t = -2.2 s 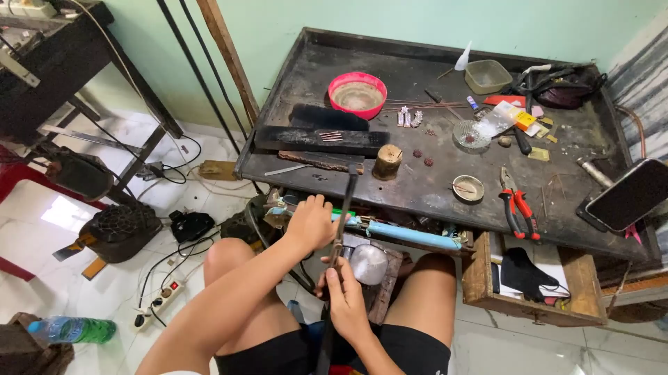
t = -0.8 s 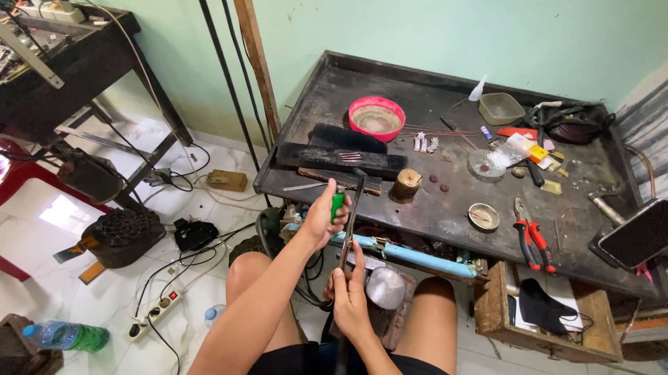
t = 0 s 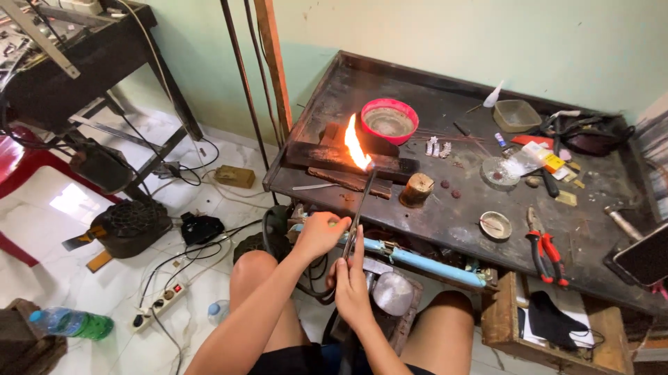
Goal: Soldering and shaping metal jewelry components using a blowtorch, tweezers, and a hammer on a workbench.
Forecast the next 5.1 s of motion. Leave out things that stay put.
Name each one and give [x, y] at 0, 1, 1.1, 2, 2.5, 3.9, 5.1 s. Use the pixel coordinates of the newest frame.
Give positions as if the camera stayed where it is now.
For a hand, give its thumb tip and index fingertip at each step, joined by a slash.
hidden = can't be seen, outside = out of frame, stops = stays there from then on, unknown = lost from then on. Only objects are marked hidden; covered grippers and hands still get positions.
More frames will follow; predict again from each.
metal gas blowtorch: [354, 231] [333, 197] stops
green lighter: [333, 222] [358, 221] stops
left hand: [349, 218]/[342, 222] [324, 219]/[326, 203] [320, 218]/[320, 201] [321, 222]/[319, 209] stops
right hand: [341, 258]/[363, 226] [311, 225]/[324, 196] [301, 247]/[325, 198] [308, 260]/[330, 202] [309, 259]/[330, 201] stops

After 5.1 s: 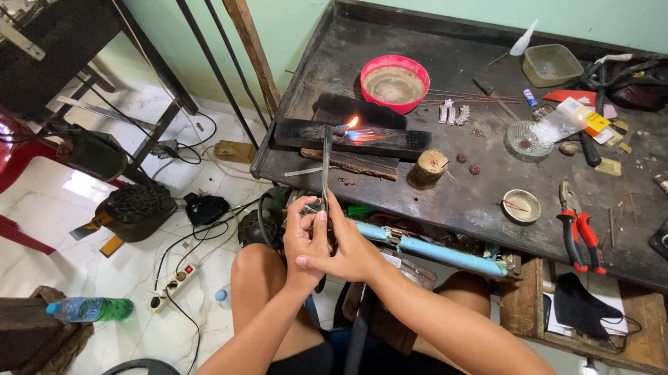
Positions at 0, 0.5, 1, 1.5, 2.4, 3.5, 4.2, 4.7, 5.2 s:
right hand: [302, 262]/[322, 192] [301, 264]/[324, 194] [301, 262]/[325, 192] [297, 262]/[322, 191] [300, 265]/[323, 193] [301, 261]/[326, 197] [541, 309]/[497, 266] unknown

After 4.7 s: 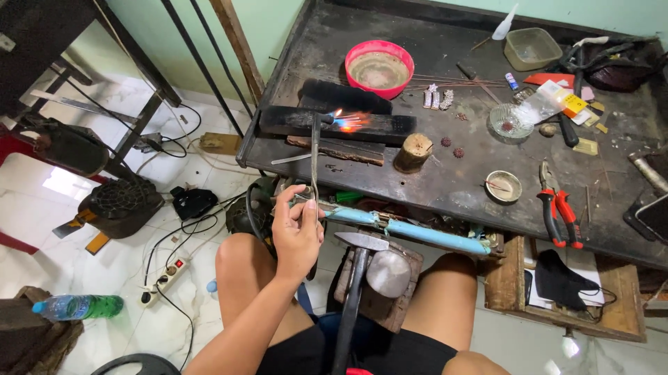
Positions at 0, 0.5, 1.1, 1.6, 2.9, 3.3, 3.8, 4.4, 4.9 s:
left hand: [311, 203]/[308, 191] [315, 201]/[312, 190] [314, 202]/[311, 191] [310, 204]/[308, 191] [303, 200]/[296, 182] [302, 202]/[294, 185] [303, 200]/[295, 183] [297, 201]/[295, 188] [294, 196]/[302, 188]

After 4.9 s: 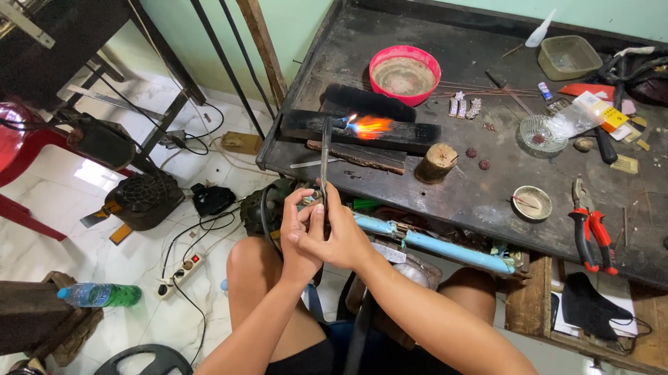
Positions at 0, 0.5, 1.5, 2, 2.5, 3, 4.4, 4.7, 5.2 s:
left hand: [312, 202]/[321, 194] [313, 202]/[326, 198] [315, 205]/[328, 199] [307, 199]/[329, 201] [310, 199]/[327, 196] [313, 202]/[325, 194] [312, 203]/[304, 187] stops
right hand: [294, 236]/[311, 181] [296, 230]/[315, 187] [300, 231]/[317, 200] [298, 231]/[315, 196] [297, 232]/[315, 195] [296, 231]/[315, 192] [291, 239]/[310, 182] [288, 248]/[304, 197] [287, 249]/[302, 198]

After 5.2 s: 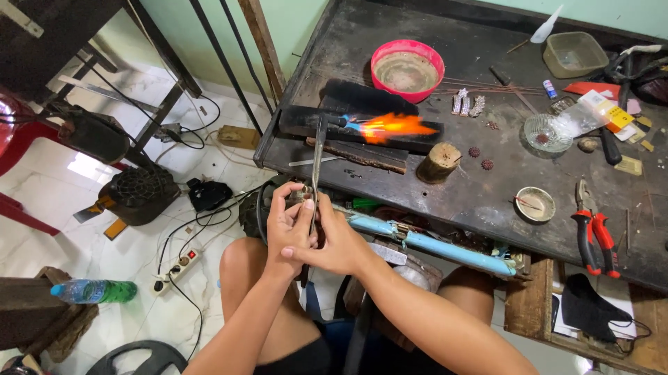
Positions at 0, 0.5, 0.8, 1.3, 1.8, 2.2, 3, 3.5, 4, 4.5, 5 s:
right hand: [285, 252]/[301, 199] [286, 252]/[302, 197] [285, 251]/[302, 191] [283, 240]/[306, 181] [284, 239]/[307, 183] [285, 239]/[307, 182] [286, 237]/[307, 181] [283, 236]/[304, 182] [286, 240]/[303, 186] [286, 237]/[306, 182] [285, 233]/[307, 181]

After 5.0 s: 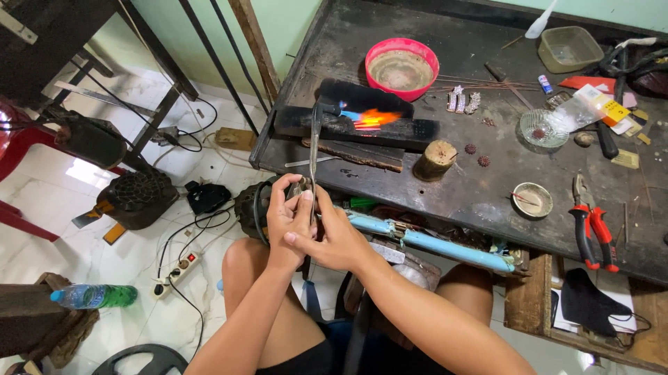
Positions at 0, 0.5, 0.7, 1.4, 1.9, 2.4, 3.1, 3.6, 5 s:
left hand: [306, 193]/[301, 178] [306, 193]/[300, 179] [306, 193]/[301, 178] [304, 195]/[298, 181] [300, 196]/[291, 181] [307, 208]/[303, 195] [306, 210]/[305, 195] [308, 208]/[304, 191] [312, 206]/[310, 190]
right hand: [281, 234]/[303, 181] [282, 235]/[303, 183] [283, 233]/[303, 182] [280, 236]/[301, 183] [278, 236]/[297, 188] [295, 222]/[313, 207] stops

